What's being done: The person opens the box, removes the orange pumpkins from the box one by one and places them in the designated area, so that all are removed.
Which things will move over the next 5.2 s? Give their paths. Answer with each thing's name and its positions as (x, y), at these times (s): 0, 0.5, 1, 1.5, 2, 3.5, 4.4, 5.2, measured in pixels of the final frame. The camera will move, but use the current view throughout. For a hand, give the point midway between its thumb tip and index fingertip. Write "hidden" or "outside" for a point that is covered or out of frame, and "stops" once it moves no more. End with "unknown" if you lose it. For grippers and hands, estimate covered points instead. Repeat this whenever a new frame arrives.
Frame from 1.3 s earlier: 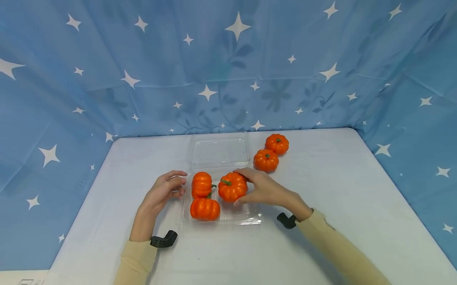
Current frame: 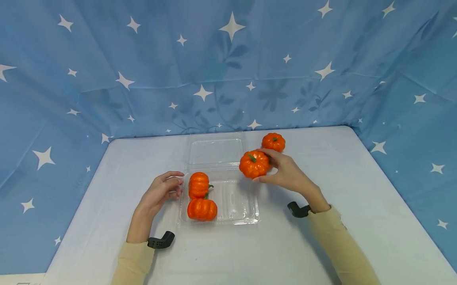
small orange pumpkin: (254, 165) (277, 154) (288, 157) (288, 159) (287, 161) stops
right hand: (261, 166) (285, 154) (295, 157) (295, 159) (294, 161) (279, 153) (243, 180) (214, 200)

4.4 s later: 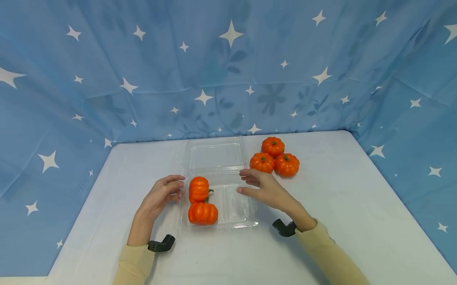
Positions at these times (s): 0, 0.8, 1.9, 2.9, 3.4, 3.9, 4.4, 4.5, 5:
small orange pumpkin: (203, 214) (203, 214) (204, 213) (209, 213) (211, 213) (214, 210) (217, 205) (218, 204) (225, 199)
right hand: (242, 182) (214, 202) (206, 215) (212, 212) (214, 212) (216, 209) (220, 205) (221, 204) (229, 200)

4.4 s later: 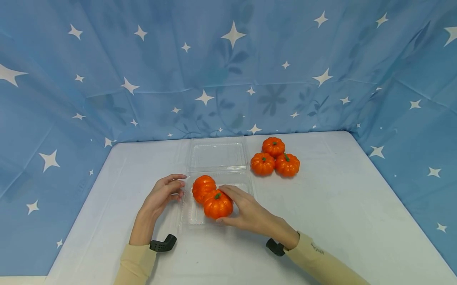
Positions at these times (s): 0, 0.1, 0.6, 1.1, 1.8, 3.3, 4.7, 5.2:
small orange pumpkin: (218, 205) (219, 204) (226, 199) (235, 193) (252, 184) (276, 181) (274, 183) (273, 184)
right hand: (222, 205) (223, 204) (230, 200) (240, 194) (258, 187) (281, 182) (277, 181) (263, 177)

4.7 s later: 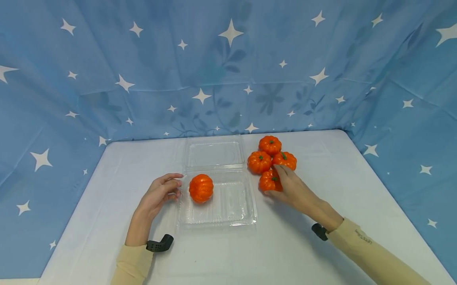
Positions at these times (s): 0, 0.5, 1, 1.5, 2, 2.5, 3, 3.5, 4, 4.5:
small orange pumpkin: (201, 188) (201, 188) (201, 188) (201, 188) (201, 188) (198, 190) (195, 190) (196, 190) (198, 198) (197, 198)
right hand: (274, 180) (260, 175) (242, 172) (226, 173) (214, 179) (207, 189) (201, 188) (202, 189) (203, 190) (202, 198)

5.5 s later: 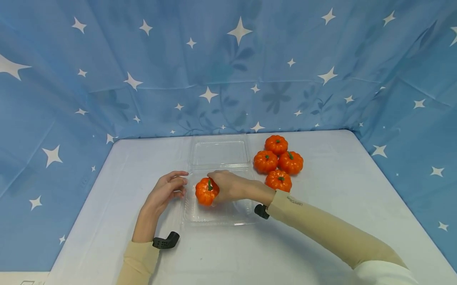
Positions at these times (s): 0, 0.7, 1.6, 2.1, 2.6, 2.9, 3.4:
small orange pumpkin: (207, 192) (232, 183) (274, 177) (296, 178) (309, 179) (307, 181) (304, 182)
right hand: (212, 191) (237, 183) (279, 177) (299, 179) (313, 180) (313, 181) (309, 182)

